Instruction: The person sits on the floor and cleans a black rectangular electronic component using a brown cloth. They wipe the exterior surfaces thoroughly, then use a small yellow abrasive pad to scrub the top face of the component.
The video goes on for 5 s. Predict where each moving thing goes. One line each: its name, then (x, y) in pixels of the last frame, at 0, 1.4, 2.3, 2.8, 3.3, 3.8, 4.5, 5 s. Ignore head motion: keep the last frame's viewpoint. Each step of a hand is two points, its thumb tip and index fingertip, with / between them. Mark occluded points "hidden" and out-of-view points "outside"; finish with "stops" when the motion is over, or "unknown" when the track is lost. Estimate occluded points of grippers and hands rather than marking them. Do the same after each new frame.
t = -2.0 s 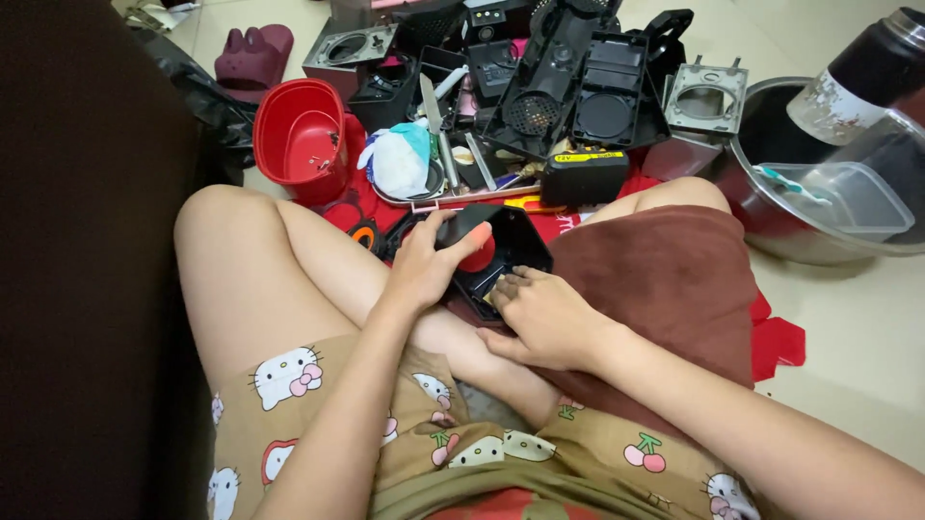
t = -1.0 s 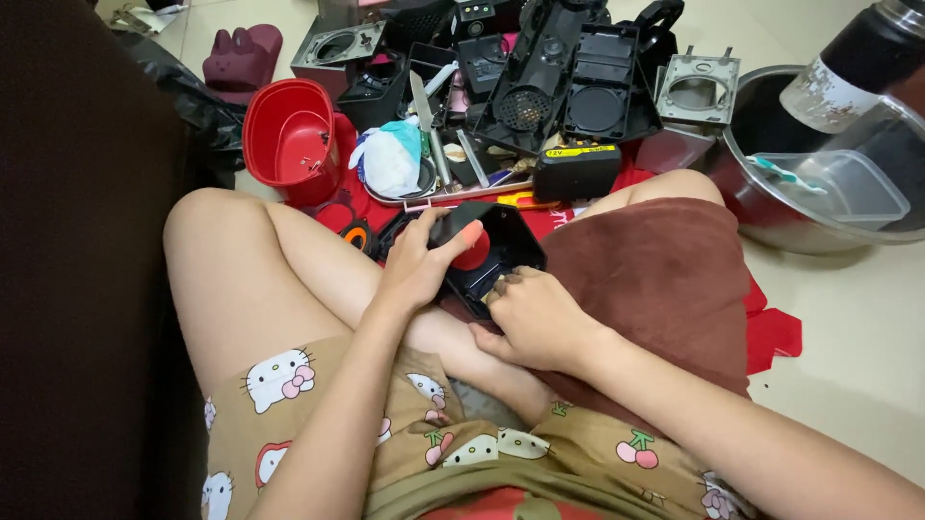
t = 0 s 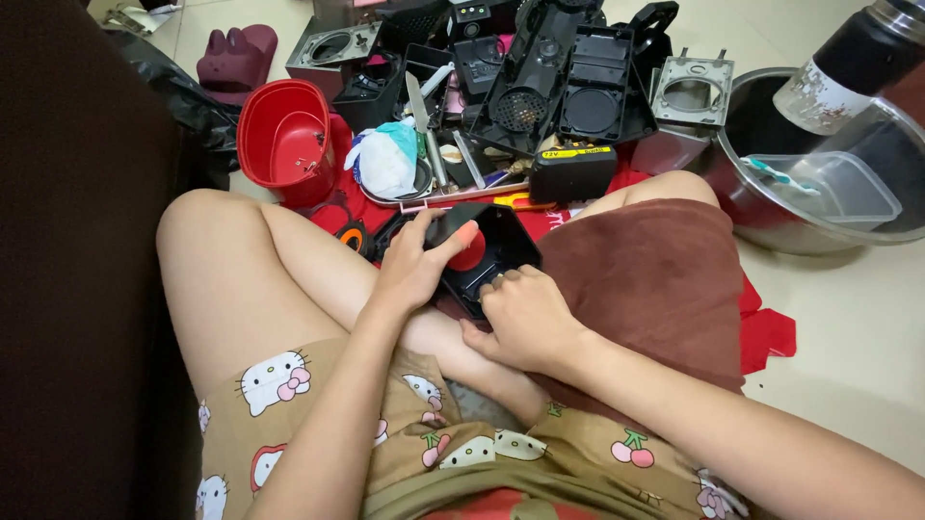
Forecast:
black plastic housing with a round hole: (484, 256) (485, 257) (485, 256) (484, 255) (483, 254) (484, 254) (486, 254) (481, 236)
right hand: (464, 329)/(497, 302) (463, 328)/(494, 292) (462, 328)/(492, 300) (464, 328)/(496, 299) (462, 325)/(489, 300) (463, 325)/(489, 309) (463, 318)/(484, 271) (520, 260)/(484, 256)

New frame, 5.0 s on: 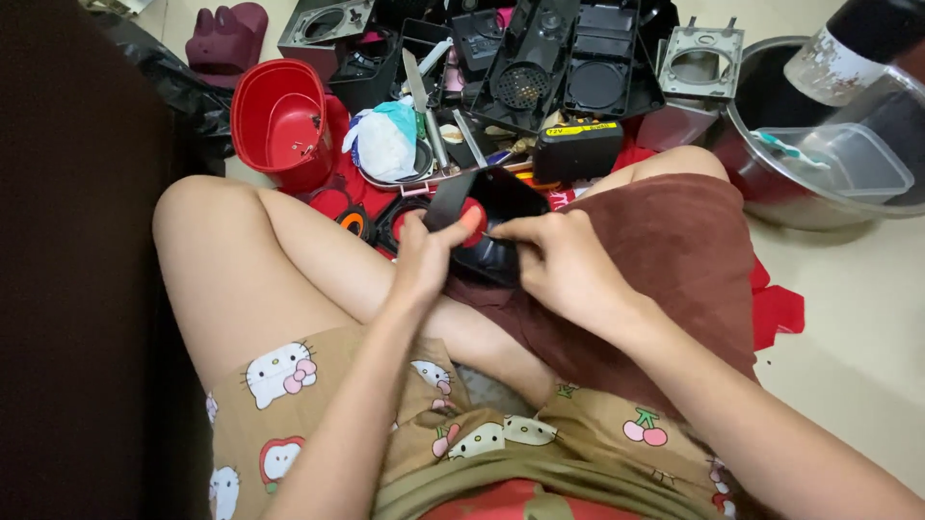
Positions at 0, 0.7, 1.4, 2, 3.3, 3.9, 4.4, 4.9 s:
black plastic housing with a round hole: (488, 224) (497, 239) (501, 239) (498, 239) (498, 241) (499, 238) (486, 224) (496, 259)
small yellow abrasive pad: hidden hidden hidden (465, 277) (475, 276) (469, 271) (476, 256) (502, 309)
left hand: (488, 213)/(442, 214) (487, 230)/(457, 223) (489, 231)/(460, 221) (490, 231)/(458, 220) (496, 233)/(462, 222) (484, 224)/(461, 220) (375, 186)/(429, 206) (491, 263)/(459, 222)
right hand: (530, 247)/(492, 244) (443, 368)/(458, 280) (445, 339)/(470, 286) (454, 313)/(471, 289) (458, 320)/(477, 291) (475, 308)/(481, 299) (496, 269)/(481, 278) (526, 325)/(514, 331)

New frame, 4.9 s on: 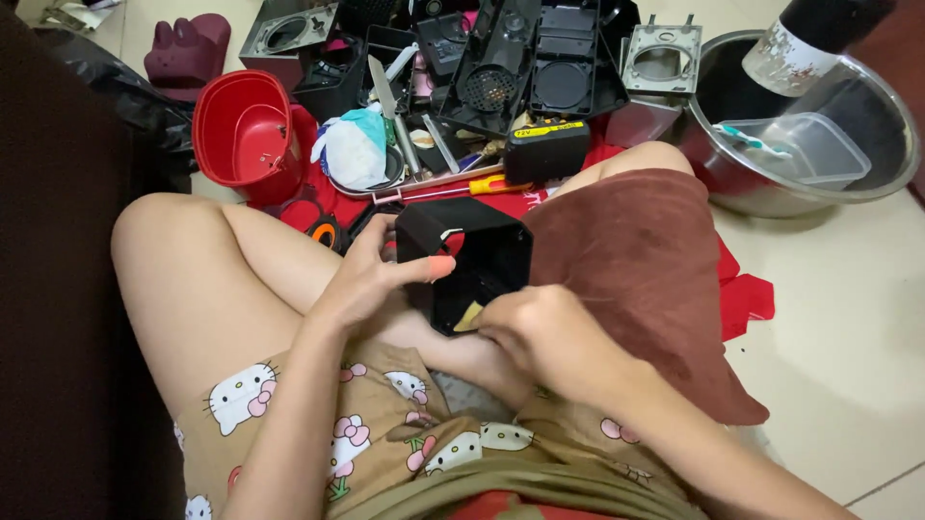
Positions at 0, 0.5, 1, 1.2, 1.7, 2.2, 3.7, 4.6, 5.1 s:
black plastic housing with a round hole: (464, 264) (484, 244) (466, 226) (485, 238) (457, 260) stops
small yellow abrasive pad: (470, 316) hidden hidden hidden hidden hidden hidden (439, 300) hidden
left hand: (457, 270)/(426, 228) (457, 256)/(434, 222) (417, 242)/(409, 222) (471, 273)/(431, 232) (475, 269)/(415, 209) (470, 264)/(416, 213) (465, 259)/(412, 212) stops
right hand: (494, 331)/(483, 338) (468, 316)/(443, 290) (437, 305)/(420, 274) (473, 306)/(462, 299) (457, 322)/(455, 313) (456, 335)/(465, 318) (424, 345)/(451, 327) (433, 347)/(448, 317) (435, 372)/(447, 315)

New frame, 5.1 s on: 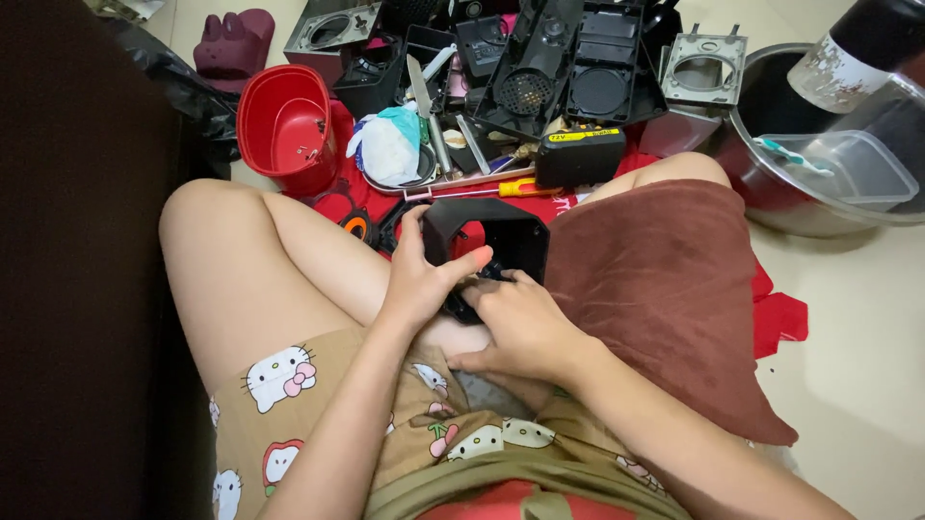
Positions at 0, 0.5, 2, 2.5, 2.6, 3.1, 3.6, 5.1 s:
small yellow abrasive pad: hidden hidden (466, 287) (471, 288) (471, 289) (466, 294) (476, 293) (470, 316)
right hand: (458, 363)/(472, 309) (452, 357)/(473, 310) (464, 331)/(485, 320) (458, 335)/(480, 310) (457, 338)/(466, 313) (451, 344)/(465, 310) (463, 342)/(484, 312) (497, 320)/(488, 326)

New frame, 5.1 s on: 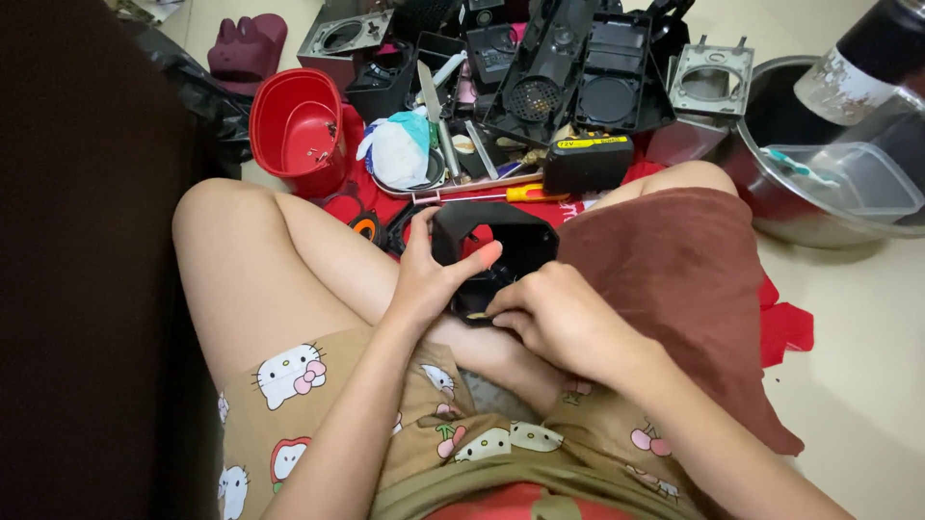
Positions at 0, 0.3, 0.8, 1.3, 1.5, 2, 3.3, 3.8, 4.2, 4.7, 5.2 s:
black plastic housing with a round hole: (494, 260) (483, 242) (469, 222) (482, 233) (486, 256) (491, 257) stops
small yellow abrasive pad: (480, 315) (475, 304) (466, 286) (457, 268) (467, 291) (479, 291) (477, 289) (482, 284) (470, 289) (483, 288) (473, 288)
left hand: (504, 248)/(451, 207) (448, 219)/(437, 216) (431, 218)/(450, 236) (404, 201)/(431, 189) (481, 231)/(446, 209) (498, 237)/(455, 209) (486, 225)/(459, 211) stops
right hand: (507, 320)/(498, 325) (478, 270)/(460, 265) (425, 324)/(429, 263) (482, 298)/(452, 266) (491, 320)/(468, 291) (484, 337)/(479, 309) (466, 346)/(474, 312) (465, 350)/(470, 300) (464, 354)/(470, 303) (468, 353)/(489, 303) (472, 361)/(482, 299)

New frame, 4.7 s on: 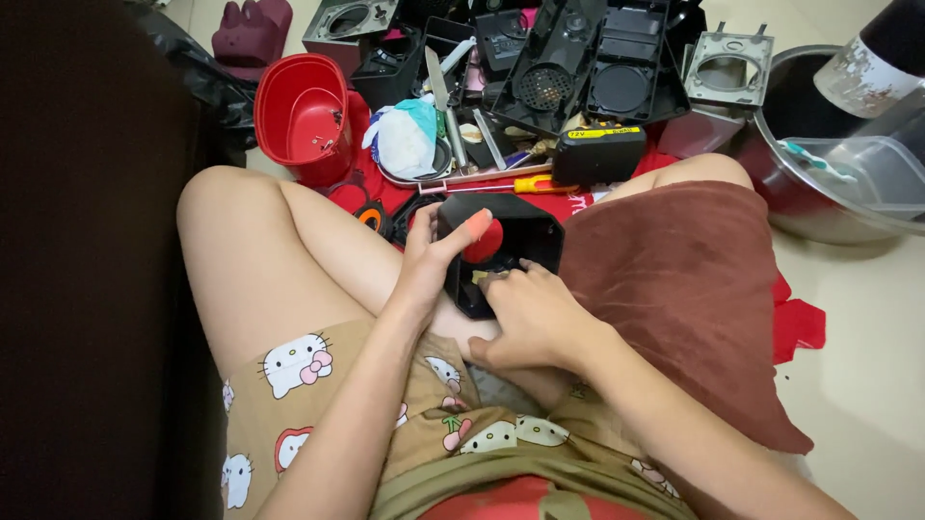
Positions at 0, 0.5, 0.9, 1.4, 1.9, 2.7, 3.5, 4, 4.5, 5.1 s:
right hand: (473, 346)/(494, 295) (476, 354)/(487, 291) (480, 349)/(497, 295) (477, 367)/(487, 298) (472, 374)/(482, 300) (477, 375)/(494, 320) (497, 379)/(500, 320) (478, 354)/(484, 302) (467, 356)/(490, 297) (490, 342)/(509, 307)

